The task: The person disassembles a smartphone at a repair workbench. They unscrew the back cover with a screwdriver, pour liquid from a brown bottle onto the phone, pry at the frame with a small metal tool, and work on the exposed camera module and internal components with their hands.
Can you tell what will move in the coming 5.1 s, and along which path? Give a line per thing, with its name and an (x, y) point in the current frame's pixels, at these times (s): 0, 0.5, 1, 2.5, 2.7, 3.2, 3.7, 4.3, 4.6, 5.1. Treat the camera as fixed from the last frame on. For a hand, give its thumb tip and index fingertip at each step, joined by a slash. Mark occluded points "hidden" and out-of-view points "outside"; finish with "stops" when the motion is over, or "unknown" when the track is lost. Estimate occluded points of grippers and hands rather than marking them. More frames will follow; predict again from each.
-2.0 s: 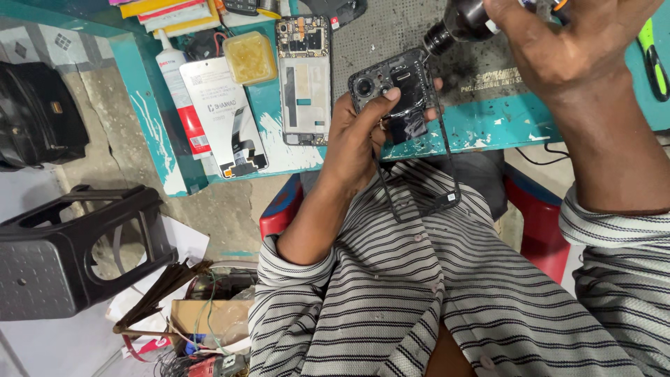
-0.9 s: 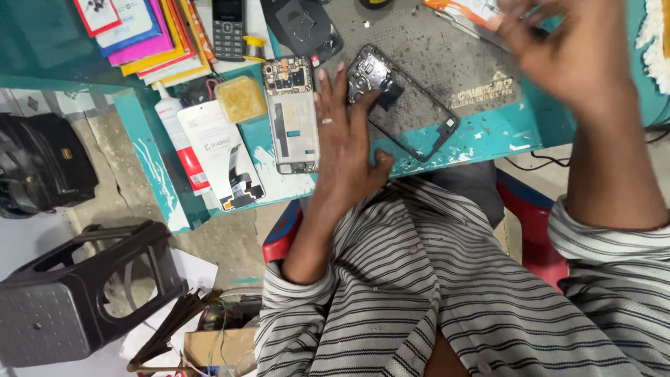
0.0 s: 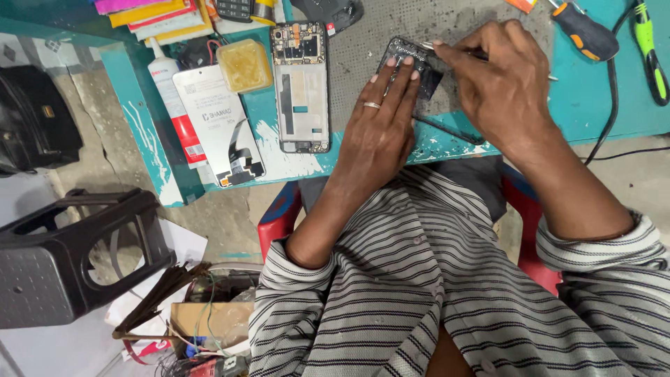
black phone midframe with camera lenses: (434, 90) (421, 82) (413, 80) (408, 91) (410, 96) (423, 98) (420, 98) (416, 95) (419, 94) (419, 90)
thin metal pry tool: (482, 60) (452, 54) (446, 51) (434, 45) (439, 47) (449, 43) (443, 43) (443, 33) stops
left hand: (407, 119)/(412, 75) (425, 121)/(401, 67) (423, 122)/(394, 65) (396, 114)/(383, 74) (375, 76)/(375, 44) (376, 50)/(387, 32) (372, 38)/(378, 21) (384, 47)/(378, 27) (368, 43)/(377, 27) (364, 20)/(368, 5)
right hand: (463, 61)/(440, 46) (435, 59)/(406, 41) (427, 55)/(399, 35) (409, 52)/(386, 38) (418, 58)/(398, 44) (427, 56)/(408, 32) (423, 53)/(408, 34) (428, 46)/(409, 28) stops

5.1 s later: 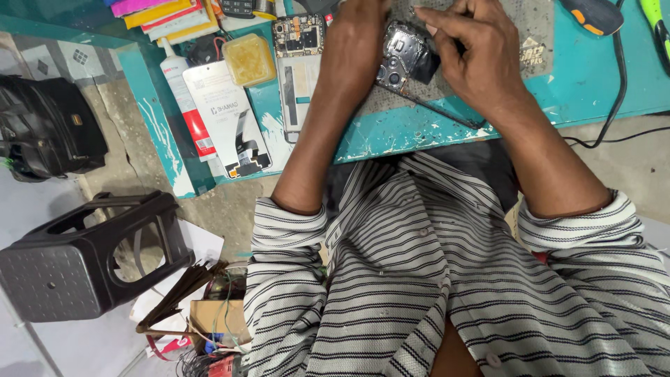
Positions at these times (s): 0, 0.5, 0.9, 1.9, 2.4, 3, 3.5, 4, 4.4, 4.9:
thin metal pry tool: (456, 17) hidden hidden (566, 47) (571, 54) (575, 54) (500, 46) (485, 37) (475, 39) (468, 32)
left hand: (380, 10)/outside (389, 30)/(388, 23) (389, 24)/(387, 25) outside/(342, 1) outside outside (432, 90)/(403, 47) (419, 85)/(405, 49) stops
right hand: (443, 31)/(425, 16) (448, 29)/(428, 13) (441, 25)/(427, 13) (550, 30)/(553, 9) (560, 34)/(564, 13) (566, 39)/(567, 16) (484, 54)/(460, 35) (453, 43)/(430, 24) (443, 42)/(422, 20) (434, 37)/(409, 12)

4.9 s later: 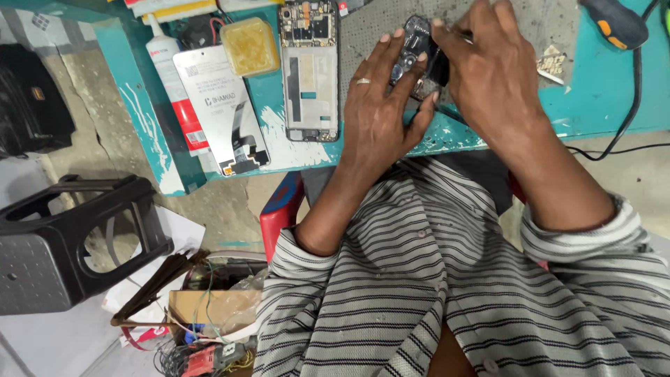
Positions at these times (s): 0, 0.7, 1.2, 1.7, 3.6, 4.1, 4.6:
black phone midframe with camera lenses: (440, 75) (441, 77) (446, 79) (446, 80) hidden hidden (458, 79)
thin metal pry tool: (494, 50) (498, 53) (499, 51) (503, 45) (531, 87) (531, 87) (550, 84)
right hand: (458, 52)/(435, 24) (461, 48)/(442, 32) (466, 48)/(447, 40) (466, 46)/(447, 36) (505, 82)/(489, 61) (504, 85)/(488, 65) (527, 83)/(526, 59)

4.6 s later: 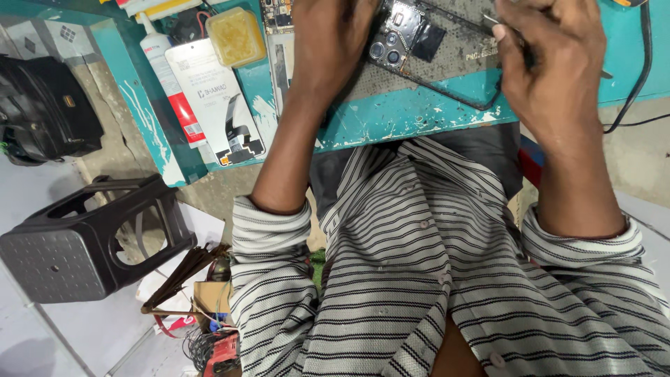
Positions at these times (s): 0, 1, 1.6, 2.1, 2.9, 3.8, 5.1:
black phone midframe with camera lenses: (440, 52) (440, 52) (441, 45) (431, 37) (430, 38) hidden (441, 35)
thin metal pry tool: (539, 44) (607, 37) outside outside outside outside (646, 22)
left hand: outside (425, 122)/(421, 114) (405, 18)/outside (397, 11)/outside (398, 12)/outside unknown
right hand: (515, 46)/(510, 18) (548, 53)/(546, 30) (470, 17)/outside (450, 1)/outside (455, 7)/outside (504, 10)/outside (588, 49)/(601, 22)

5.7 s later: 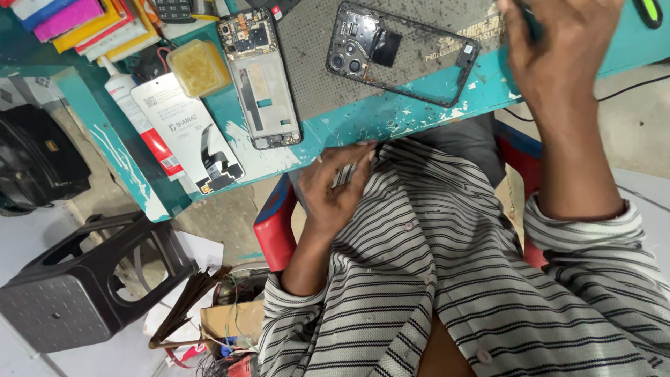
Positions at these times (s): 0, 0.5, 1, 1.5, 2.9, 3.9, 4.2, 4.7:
black phone midframe with camera lenses: (402, 54) (402, 54) (406, 49) (404, 77) (271, 76) (294, 88) (297, 86) (346, 54)
brown bottle: hidden hidden hidden hidden outside (449, 9) (442, 5) outside
thin metal pry tool: (534, 19) (540, 19) (549, 27) (549, 27) hidden hidden hidden hidden
left hand: (366, 156)/(360, 150) (354, 153)/(349, 150) (369, 152)/(361, 141) (370, 85)/(366, 36) (333, 123)/(245, 57) (360, 135)/(265, 62) (362, 135)/(267, 64) (393, 98)/(330, 34)
right hand: (524, 21)/(524, 8) (516, 26)/(510, 11) (423, 100)/(438, 26) (450, 93)/(428, 35) outside (502, 23)/(468, 23) (502, 15)/(480, 9) unknown

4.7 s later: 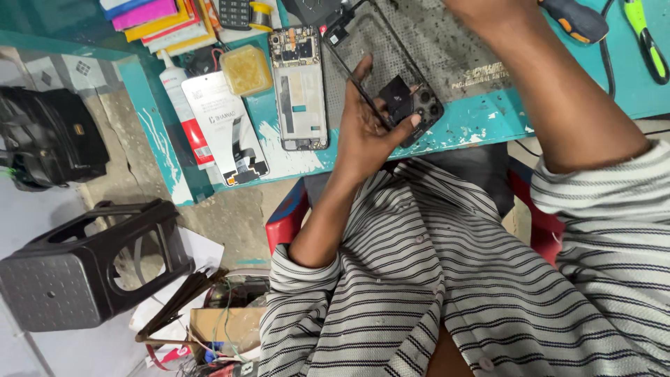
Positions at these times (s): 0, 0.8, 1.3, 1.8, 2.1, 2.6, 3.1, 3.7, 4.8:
black phone midframe with camera lenses: (381, 71) (392, 43) (394, 42) (386, 42) (379, 40) (371, 36) (367, 36) (365, 44) (361, 62)
thin metal pry tool: hidden (581, 31) (503, 128) (485, 113) (472, 98) (455, 91) (449, 96) (441, 112) (438, 139)
left hand: (418, 115)/(369, 53) (424, 117)/(412, 76) (431, 103)/(426, 90) (423, 108)/(424, 80) (421, 102)/(421, 76) (416, 101)/(414, 76) (413, 100)/(412, 76) (408, 105)/(407, 81) (402, 114)/(401, 91)

